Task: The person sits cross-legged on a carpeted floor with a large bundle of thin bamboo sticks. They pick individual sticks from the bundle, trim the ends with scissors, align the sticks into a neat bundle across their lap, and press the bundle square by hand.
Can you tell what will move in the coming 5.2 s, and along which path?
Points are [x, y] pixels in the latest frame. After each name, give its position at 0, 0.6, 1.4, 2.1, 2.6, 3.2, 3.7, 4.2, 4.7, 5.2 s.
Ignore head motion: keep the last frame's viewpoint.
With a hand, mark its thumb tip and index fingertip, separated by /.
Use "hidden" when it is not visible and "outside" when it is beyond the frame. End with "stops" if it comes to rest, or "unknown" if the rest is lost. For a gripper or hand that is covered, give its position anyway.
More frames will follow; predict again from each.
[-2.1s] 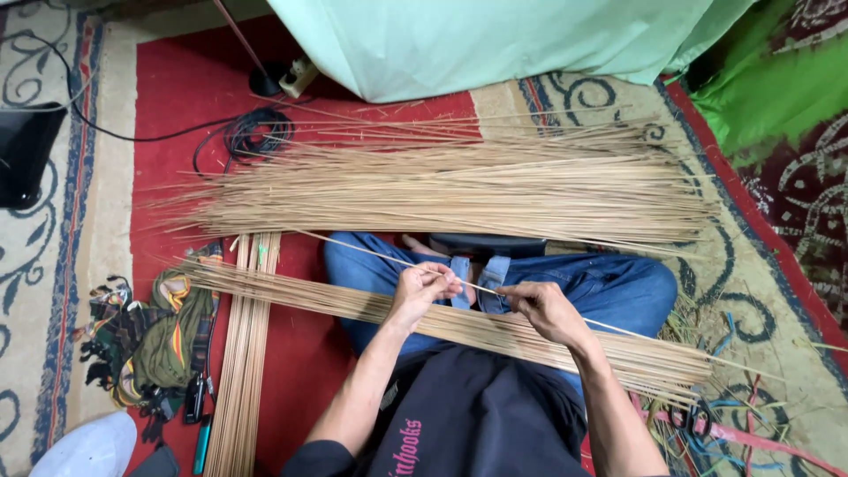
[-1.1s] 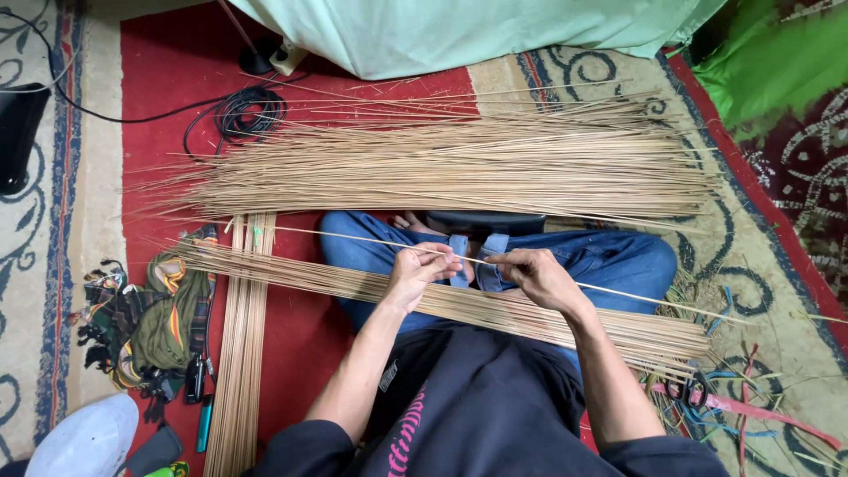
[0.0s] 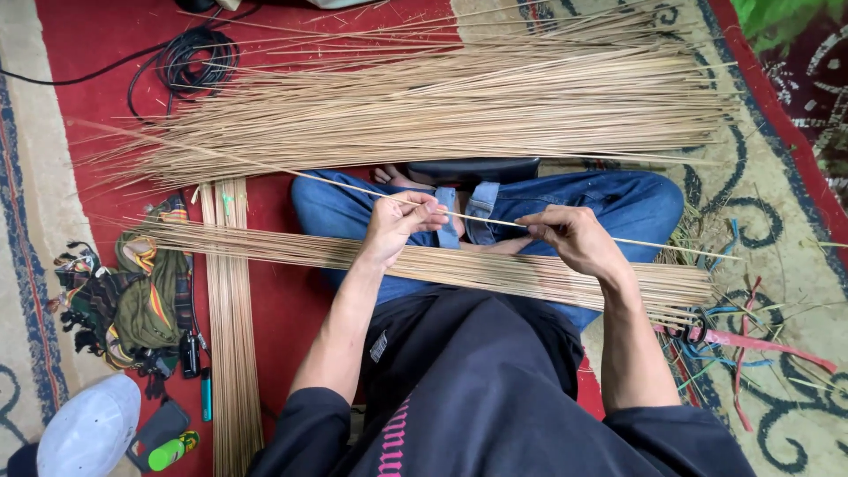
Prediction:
single thin bamboo stick: [417, 204] [404, 195] [405, 191] [398, 183] [393, 183] [390, 187] [393, 194] [401, 208] [405, 204] [418, 208]
left hand: [434, 202]/[434, 202] [444, 198]/[441, 199] [450, 204]/[440, 200] [456, 205]/[452, 196] [454, 206]/[451, 197] [448, 201]/[445, 205] [469, 212]/[466, 198] [459, 228]/[465, 229] [446, 216]/[452, 214] [476, 230]/[484, 232]
right hand: [533, 229]/[520, 224] [522, 220]/[510, 215] [525, 218]/[514, 214] [527, 220]/[517, 215] [526, 223]/[517, 217] [526, 225]/[517, 219] [523, 229]/[514, 223] [518, 238]/[506, 232] [537, 233]/[527, 227] [524, 238]/[515, 235]

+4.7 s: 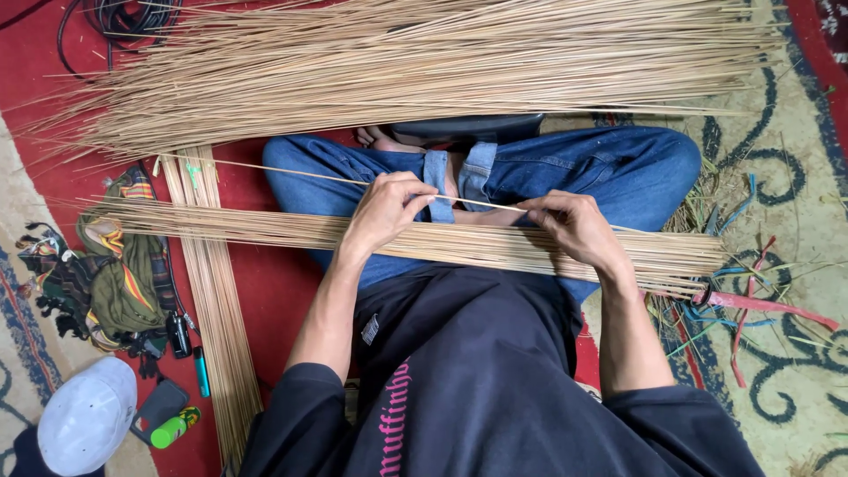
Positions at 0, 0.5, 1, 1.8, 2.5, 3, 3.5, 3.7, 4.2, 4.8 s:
single thin bamboo stick: [384, 187] [400, 191] [406, 188] [409, 209] [408, 217] [411, 214] hidden hidden hidden hidden
narrow loose bundle of bamboo sticks: [408, 240] [408, 240] [408, 240] [410, 232] [410, 234] [411, 233] [416, 233] [419, 233] [412, 230] [391, 211]
left hand: [431, 199]/[438, 196] [465, 213]/[474, 215] [450, 205]/[459, 197] [453, 215]/[464, 214] [451, 223]/[461, 222] [454, 217]/[466, 214] [473, 242]/[483, 215] [468, 266]/[478, 221] [464, 257]/[471, 220] [479, 104]/[477, 98]
right hand: [533, 217]/[521, 210] [518, 223]/[508, 219] [557, 220]/[547, 213] [604, 229]/[592, 226] [608, 242]/[600, 238] [603, 238]/[601, 235] [528, 246]/[534, 232] [514, 246]/[519, 231] [511, 236]/[514, 226] [555, 116]/[559, 106]

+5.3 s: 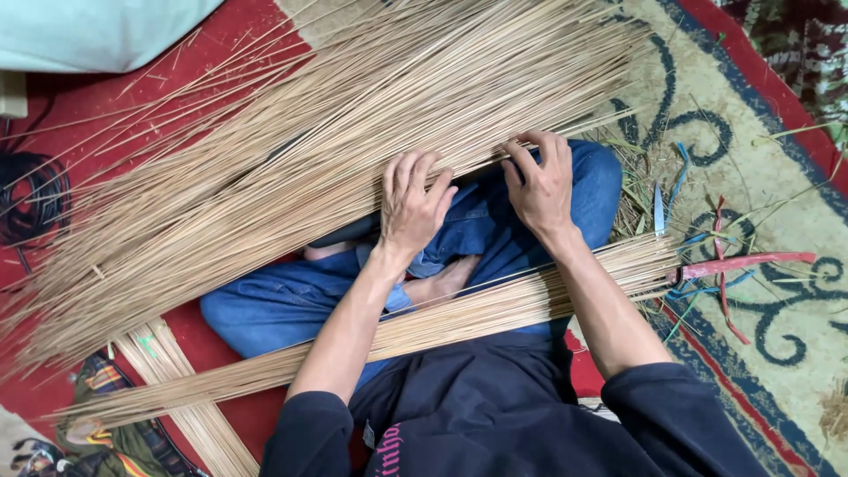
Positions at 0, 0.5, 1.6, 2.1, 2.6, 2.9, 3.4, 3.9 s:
narrow loose bundle of bamboo sticks: [384, 339] [392, 327] [420, 304] [420, 300] [420, 299] stops
left hand: [458, 184]/[451, 171] [577, 290]/[586, 264] [576, 292]/[623, 245] stops
right hand: [503, 158]/[504, 147] [658, 226]/[675, 222] [676, 254]/[657, 225] [678, 243]/[670, 214] [683, 241]/[676, 211] [650, 241]/[637, 220] [637, 241]/[647, 218] [664, 235]/[647, 212]

